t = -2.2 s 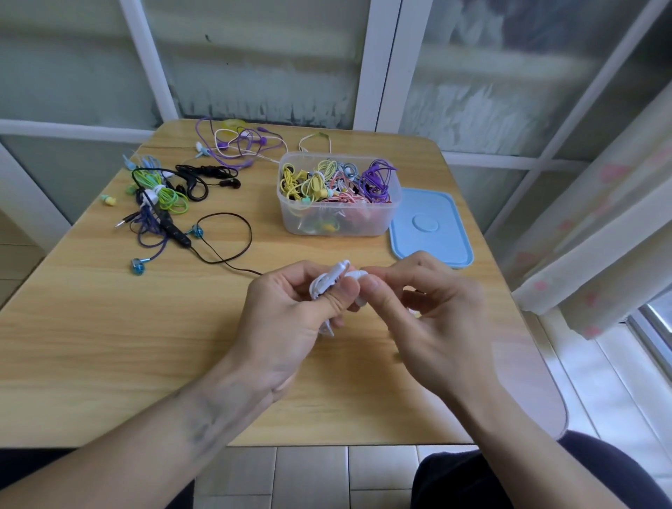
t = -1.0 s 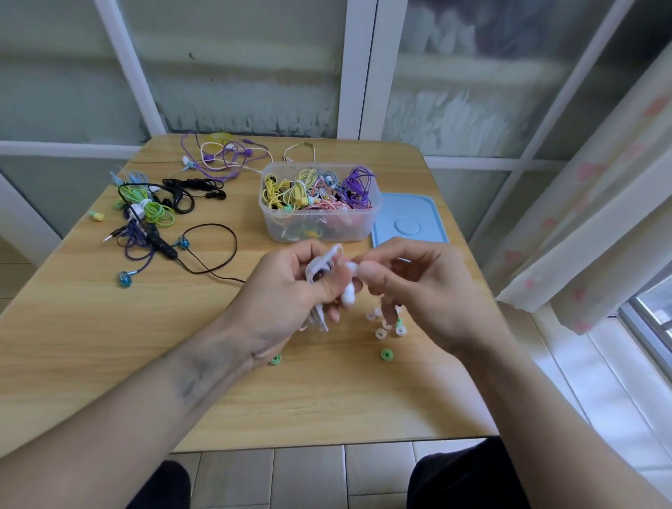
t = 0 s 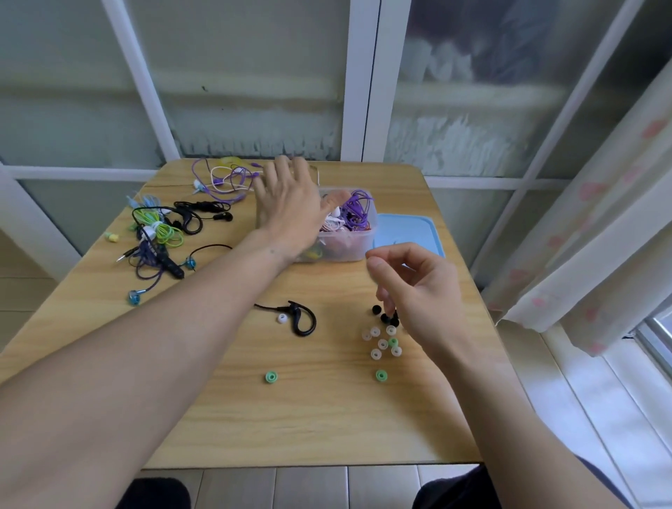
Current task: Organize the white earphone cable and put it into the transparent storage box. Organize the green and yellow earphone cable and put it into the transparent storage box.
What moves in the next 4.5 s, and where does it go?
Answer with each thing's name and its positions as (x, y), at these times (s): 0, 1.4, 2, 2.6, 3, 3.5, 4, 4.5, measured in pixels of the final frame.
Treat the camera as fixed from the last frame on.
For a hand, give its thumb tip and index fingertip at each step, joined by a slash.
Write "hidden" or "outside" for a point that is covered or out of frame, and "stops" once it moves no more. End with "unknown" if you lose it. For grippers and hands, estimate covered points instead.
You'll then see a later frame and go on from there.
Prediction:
green and yellow earphones: (158, 228) (185, 238) (179, 234) (165, 245) (158, 240) (139, 246) (129, 225) (123, 205)
dark blue earphones: (146, 260) (146, 260) (172, 264) (148, 283) (157, 294) (140, 284) (150, 258) (153, 228)
black ear-hook earphones: (181, 262) (181, 262) (210, 281) (207, 285) (199, 293) (197, 286) (220, 275) (237, 291)
left hand: (348, 190)/(301, 174) (194, 264)/(187, 235) (182, 218)/(176, 217) (184, 229)/(182, 232) (195, 244)/(202, 229) (168, 226)/(167, 204) (120, 211)/(137, 203) (161, 204)/(164, 217)
right hand: (372, 260)/(369, 262) (322, 298)/(317, 298) (322, 300)/(317, 299) (317, 292)/(312, 291) (172, 248)/(177, 212) (168, 232)/(169, 230) (205, 220)/(204, 222) (164, 235)/(171, 240)

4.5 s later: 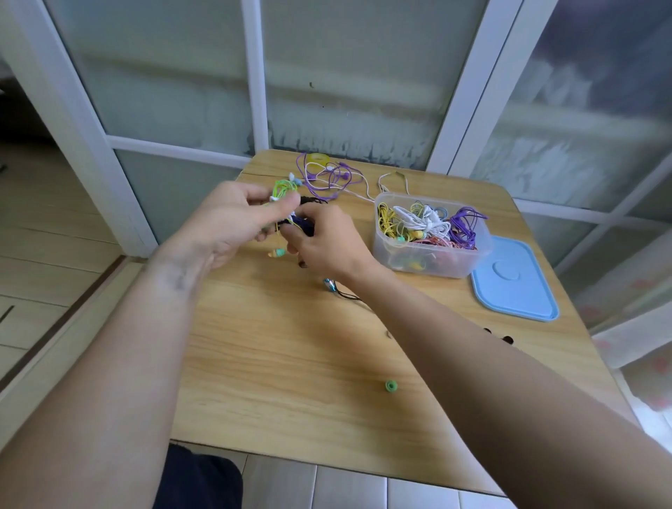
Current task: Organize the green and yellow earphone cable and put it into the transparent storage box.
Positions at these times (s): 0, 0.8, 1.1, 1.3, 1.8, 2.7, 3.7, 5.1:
green and yellow earphones: (281, 197) (275, 189) (272, 189) (263, 188) (254, 202) (423, 320) (456, 355) (415, 326)
dark blue earphones: (300, 222) (308, 239) (305, 227) (304, 215) (330, 251) (315, 245) stops
black ear-hook earphones: (348, 293) (351, 279) (349, 279) (349, 280) (357, 266) stops
green silicone ear tip: (506, 406) (506, 406) (506, 406) (506, 406) (506, 406) (506, 406) (503, 368) (464, 359)
left hand: (298, 198)/(292, 210) (285, 203)/(289, 187) (283, 201)/(286, 189) (275, 194)/(276, 184) (272, 201)/(270, 205) (454, 324)/(456, 321) (475, 357)/(478, 353) (463, 331)/(436, 322)
right hand: (288, 227)/(291, 233) (291, 213)/(293, 207) (297, 226)/(303, 207) (299, 221)/(307, 205) (313, 220)/(312, 209) (447, 314)/(445, 329) (512, 370)/(500, 361) (474, 365)/(462, 359)

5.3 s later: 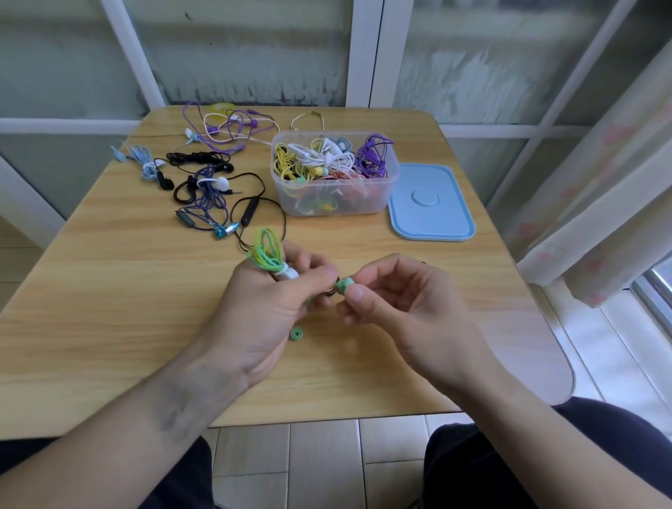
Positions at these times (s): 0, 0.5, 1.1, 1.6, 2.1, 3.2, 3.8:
green and yellow earphones: (275, 260) (302, 276) (289, 270) (304, 271) (295, 264) (308, 284) (329, 329)
green silicone ear tip: (345, 283) (361, 278) (370, 265) (365, 277) (371, 274) (383, 314) (400, 358)
left hand: (339, 279)/(308, 275) (350, 293)/(353, 286) (343, 283)/(346, 274) (357, 280)/(355, 275) (362, 284)/(353, 274) (371, 317)/(364, 313) (401, 364)/(383, 362)
right hand: (348, 291)/(355, 290) (364, 281)/(371, 286) (372, 272)/(376, 277) (364, 295)/(370, 290) (381, 289)/(369, 273) (387, 322)/(376, 303) (405, 368)/(394, 352)

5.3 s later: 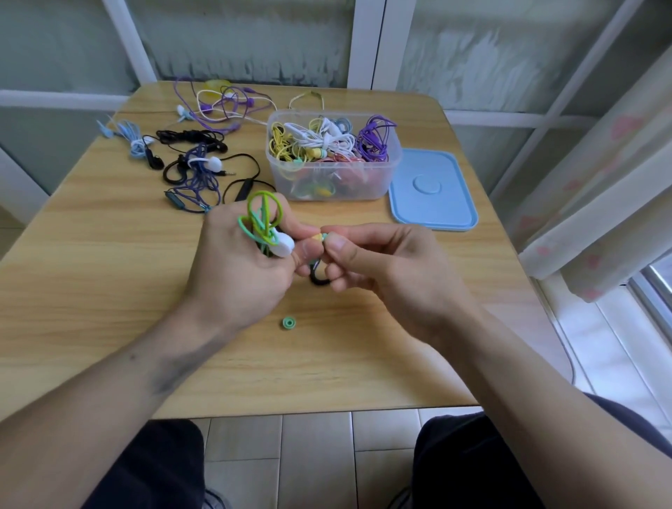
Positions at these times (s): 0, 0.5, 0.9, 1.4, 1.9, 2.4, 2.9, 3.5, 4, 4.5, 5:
green and yellow earphones: (269, 229) (263, 211) (272, 222) (289, 240) (286, 213) (246, 212) (215, 256) (266, 288) (275, 283) (283, 282) (297, 268)
green silicone ear tip: (324, 238) (340, 227) (351, 239) (349, 271) (346, 224) (311, 227) (273, 275) (335, 288) (333, 277) (317, 290) (326, 263)
green silicone ear tip: (288, 322) (288, 322) (288, 322) (288, 322) (288, 322) (288, 322) (317, 309) (356, 291) (350, 297) (349, 296) (352, 276)
left hand: (322, 237)/(312, 236) (333, 228)/(324, 223) (342, 243)/(335, 237) (346, 273)/(329, 268) (341, 222)/(326, 223) (308, 229)/(312, 217) (280, 289)/(282, 280) (329, 294)/(333, 289) (340, 301)/(335, 278) (329, 307)/(332, 297) (340, 274)/(351, 284)
right hand: (330, 245)/(319, 240) (344, 237)/(340, 220) (359, 246)/(350, 229) (358, 276)/(345, 262) (358, 226)/(336, 217) (358, 263)/(348, 262) (294, 315)/(298, 317) (357, 304)/(359, 295) (353, 312)/(349, 299) (345, 312)/(359, 299) (346, 285)/(350, 272)

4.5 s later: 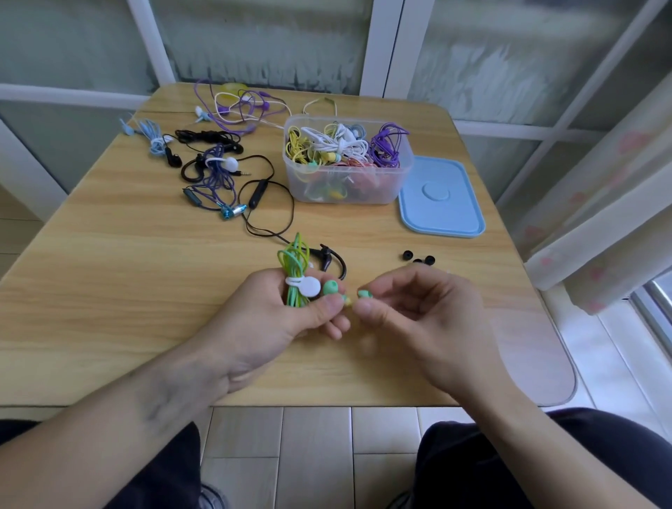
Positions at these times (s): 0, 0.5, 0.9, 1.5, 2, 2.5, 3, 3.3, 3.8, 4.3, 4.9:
green and yellow earphones: (298, 278) (311, 266) (307, 265) (318, 274) (324, 278) (314, 266) (315, 257) (321, 258) (314, 247) (322, 244) (353, 127)
green silicone ear tip: (331, 288) (339, 262) (337, 266) (346, 284) (348, 290) (341, 276) (341, 261) (342, 262) (345, 250) (348, 251) (384, 145)
green silicone ear tip: (363, 294) (366, 275) (366, 284) (368, 305) (364, 314) (357, 292) (358, 278) (353, 272) (370, 263) (367, 258) hidden
left hand: (342, 304)/(344, 295) (352, 273)/(362, 284) (354, 283)/(360, 283) (356, 303)/(356, 294) (353, 308)/(353, 299) (350, 287)/(346, 287) (349, 272)/(347, 274) (345, 272)/(344, 265) (358, 263)/(351, 253) (360, 265)/(353, 255) (380, 148)/(377, 135)
right hand: (358, 309)/(371, 298) (360, 283)/(363, 271) (372, 292)/(366, 277) (374, 312)/(369, 300) (369, 319)/(363, 308) (359, 295)/(367, 292) (360, 279)/(362, 272) (365, 277)/(354, 268) (373, 270)/(368, 257) (372, 261)/(368, 261) (436, 160)/(431, 148)

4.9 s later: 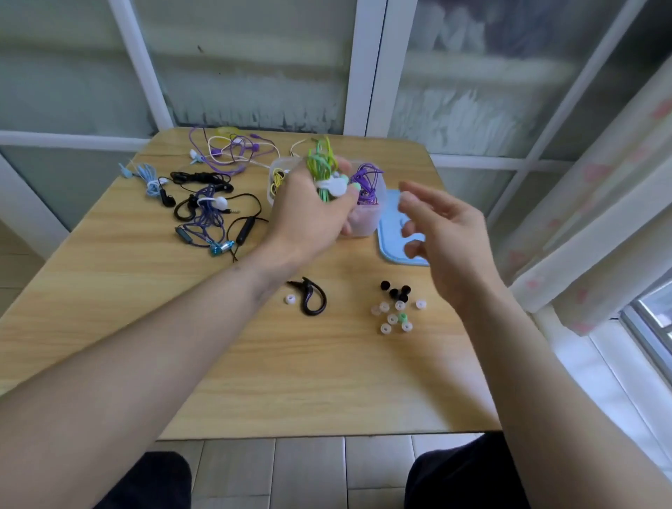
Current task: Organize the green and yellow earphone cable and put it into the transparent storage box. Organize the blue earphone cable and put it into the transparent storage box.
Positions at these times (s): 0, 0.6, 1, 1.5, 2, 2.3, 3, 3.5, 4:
green and yellow earphones: (327, 173) (364, 167) (371, 182) (355, 191) stops
dark blue earphones: (205, 221) (205, 221) (205, 221) (205, 221) (205, 225) (185, 203) (203, 274) (273, 362) (292, 373)
left hand: (353, 189)/(349, 178) (374, 190)/(342, 143) (367, 179)/(371, 181) (199, 211)/(214, 183) (208, 239)/(211, 235) (157, 158)/(174, 165) (191, 153)/(186, 154) (264, 249)/(281, 282) (303, 263)/(303, 319)
right hand: (403, 200)/(399, 188) (420, 209)/(412, 202) (408, 204)/(400, 192) (344, 208)/(355, 176) (343, 180)/(340, 167) (240, 244)/(234, 226) (188, 287)/(201, 297) (291, 315)/(296, 315) (321, 295)/(318, 291)

